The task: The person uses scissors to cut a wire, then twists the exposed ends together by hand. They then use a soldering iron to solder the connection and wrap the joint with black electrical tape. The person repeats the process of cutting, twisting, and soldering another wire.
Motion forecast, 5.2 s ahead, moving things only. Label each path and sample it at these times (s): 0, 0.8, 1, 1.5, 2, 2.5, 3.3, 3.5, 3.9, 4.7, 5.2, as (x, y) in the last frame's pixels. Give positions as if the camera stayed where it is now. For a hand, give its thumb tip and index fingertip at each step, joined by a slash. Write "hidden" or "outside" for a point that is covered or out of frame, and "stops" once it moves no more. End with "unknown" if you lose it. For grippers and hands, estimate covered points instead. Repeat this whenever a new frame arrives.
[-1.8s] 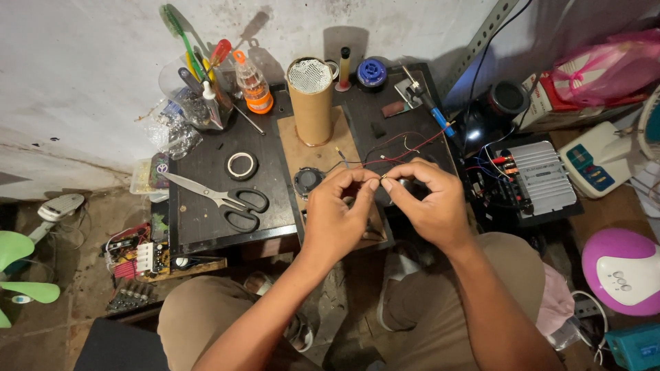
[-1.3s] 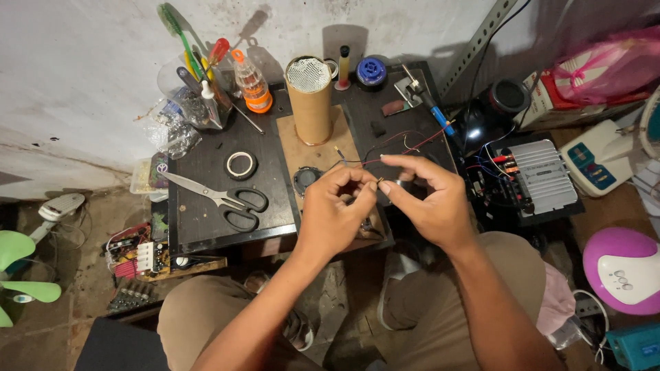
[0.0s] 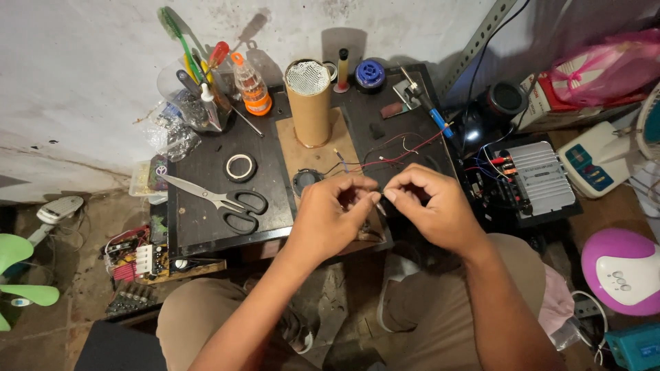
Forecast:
left hand: (370, 198)/(374, 186) (377, 194)/(381, 189) (372, 190)/(378, 186) (375, 186)/(380, 182) (379, 185)/(384, 186) (378, 194)/(382, 189) (378, 192)/(382, 185) (375, 190)/(381, 189) (378, 185)/(383, 191) (378, 187)/(384, 187) (381, 185)/(384, 174)
right hand: (390, 192)/(385, 193) (397, 183)/(391, 182) (392, 191)/(388, 177) (384, 187)/(384, 177) (386, 186)/(384, 181) (387, 187)/(384, 184) (388, 185)/(385, 181) (386, 188)/(384, 185) (387, 188)/(382, 184) (391, 187)/(388, 182) (388, 195)/(382, 189)

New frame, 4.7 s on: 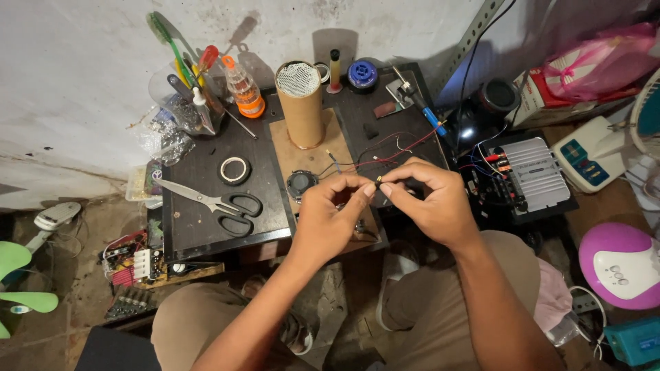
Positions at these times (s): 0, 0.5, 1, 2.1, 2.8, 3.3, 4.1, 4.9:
roll of black electrical tape: (415, 190) (411, 195) (411, 195) (406, 204) stops
thin spliced wire: (376, 183) (376, 192) (362, 195) (370, 204) stops
left hand: (370, 187)/(376, 187) (372, 185)/(375, 174) (360, 186)/(365, 183) (369, 201)/(373, 195) (366, 204)/(374, 191) (368, 204)/(374, 190) (364, 197)/(373, 193) (370, 204)/(374, 192)
right hand: (383, 186)/(380, 181) (380, 194)/(374, 189) (382, 191)/(377, 187) (376, 204)/(375, 203) (380, 197)/(377, 200) stops

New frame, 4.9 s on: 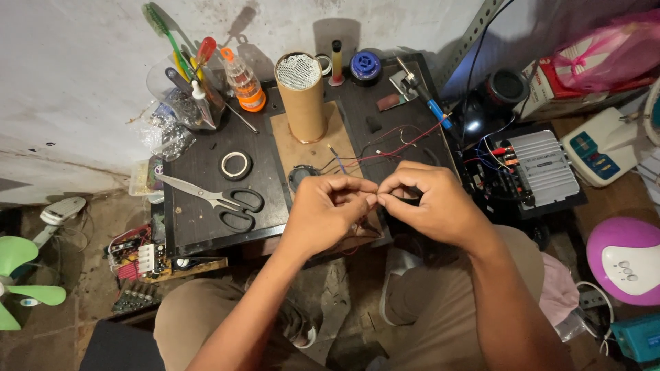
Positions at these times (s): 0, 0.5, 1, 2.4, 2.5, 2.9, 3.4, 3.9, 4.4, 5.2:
roll of black electrical tape: (408, 197) (412, 195) (412, 194) (409, 194) (407, 194) (401, 195) (402, 195) (404, 188) (385, 207) (387, 200)
thin spliced wire: (376, 199) (374, 196) (371, 198) (372, 195) (372, 195) (364, 196) (360, 189) (366, 186) (359, 192) (351, 191)
left hand: (372, 200)/(376, 188) (369, 197)/(364, 159) (362, 207)/(361, 159) (371, 201)/(372, 197) (368, 200)/(369, 197) (356, 198)/(359, 201) (353, 187)/(358, 188) (359, 190)/(360, 189) (356, 185)/(359, 184) (348, 197)/(346, 188)
right hand: (384, 198)/(381, 199) (382, 199)/(375, 197) (381, 196)/(372, 189) (378, 192)/(375, 195) (377, 192)/(374, 195) (372, 199)/(364, 192) (368, 196)/(369, 193) (378, 184)/(373, 178) (354, 204)/(367, 190) (358, 195)/(360, 181)

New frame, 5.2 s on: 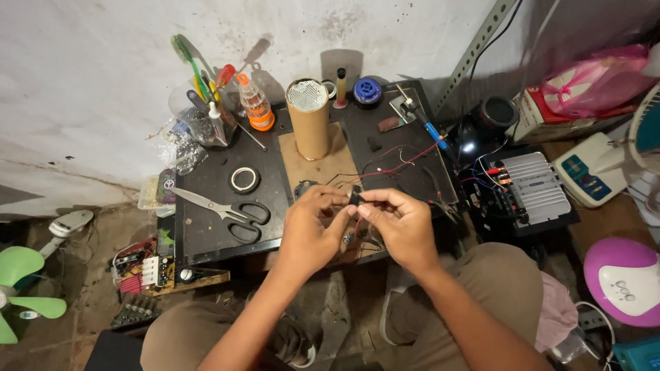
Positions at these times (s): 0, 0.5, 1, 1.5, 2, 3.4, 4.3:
black-handled scissors: (224, 211) (224, 211) (224, 211) (224, 211) (217, 209) (392, 251) (379, 259)
roll of black electrical tape: (388, 213) (386, 218) (383, 222) (381, 227) hidden (378, 195) (373, 191)
left hand: (351, 209)/(350, 202) (349, 217)/(350, 212) (348, 207)/(343, 205) (346, 200)/(347, 202) (358, 196)/(355, 199) (349, 193)/(351, 203) (347, 192)/(352, 200)
right hand: (360, 208)/(362, 196) (369, 201)/(366, 195) (369, 205)/(367, 199) (358, 210)/(358, 206) (230, 219)/(228, 213) (415, 305)/(395, 271) (388, 287)/(370, 263)

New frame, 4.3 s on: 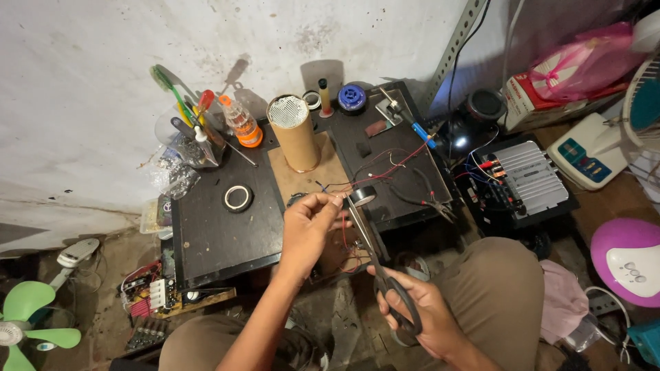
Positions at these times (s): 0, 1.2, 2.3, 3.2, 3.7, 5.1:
black-handled scissors: (376, 263) (377, 263) (379, 259) (218, 228) (212, 230) (221, 225)
roll of black electrical tape: (363, 196) (366, 198) (373, 205) (367, 204) (367, 204) (211, 208)
left hand: (338, 199)/(344, 206) (341, 202)/(345, 208) (346, 204)/(349, 213) (360, 197)/(360, 197) (352, 200)/(359, 195) (332, 201)/(334, 200)
right hand: (387, 290)/(369, 267) (393, 294)/(372, 272) (393, 294)/(373, 268) (228, 237)/(235, 225) (237, 221)/(227, 214) (202, 206)/(208, 205)

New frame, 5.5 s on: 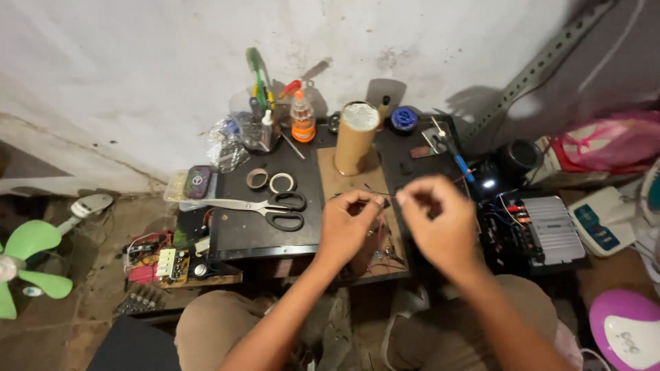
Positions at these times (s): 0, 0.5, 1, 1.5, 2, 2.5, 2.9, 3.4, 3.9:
thin spliced wire: (387, 201) (392, 207) (395, 202) (404, 208) (405, 206) (404, 214) (405, 215) (405, 216) (400, 218)
left hand: (380, 200)/(383, 203) (384, 206)/(386, 206) (388, 200)/(386, 204) (402, 209)/(400, 203) (399, 210)/(399, 205) (401, 212)/(402, 209) (403, 215)/(402, 210) (407, 218)/(403, 207) (394, 211)/(399, 215)
right hand: (400, 197)/(402, 192) (397, 213)/(395, 211) (403, 208)/(400, 207) (408, 212)/(405, 209) (412, 205)/(413, 195) (414, 215)/(408, 209) (410, 216)/(403, 212) (410, 218)/(403, 213) (405, 224)/(399, 219)

